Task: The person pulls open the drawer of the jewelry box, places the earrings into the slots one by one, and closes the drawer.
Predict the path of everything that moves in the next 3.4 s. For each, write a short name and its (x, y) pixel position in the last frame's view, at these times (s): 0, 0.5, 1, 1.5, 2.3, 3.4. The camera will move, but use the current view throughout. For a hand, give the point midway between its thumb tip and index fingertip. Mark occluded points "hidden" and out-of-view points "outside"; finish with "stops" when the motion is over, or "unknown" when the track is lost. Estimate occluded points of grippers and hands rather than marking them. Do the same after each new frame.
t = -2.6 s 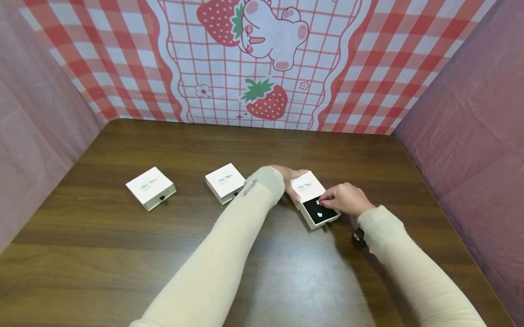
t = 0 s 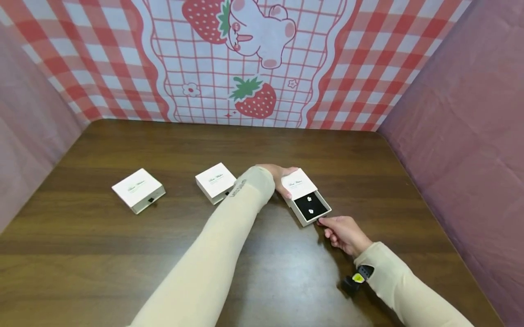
black-lined jewelry box drawer: (310, 207) (311, 207) (309, 205) (308, 202) (303, 196) hidden
right hand: (323, 222) (326, 222) (323, 219) (321, 215) (315, 208) unknown

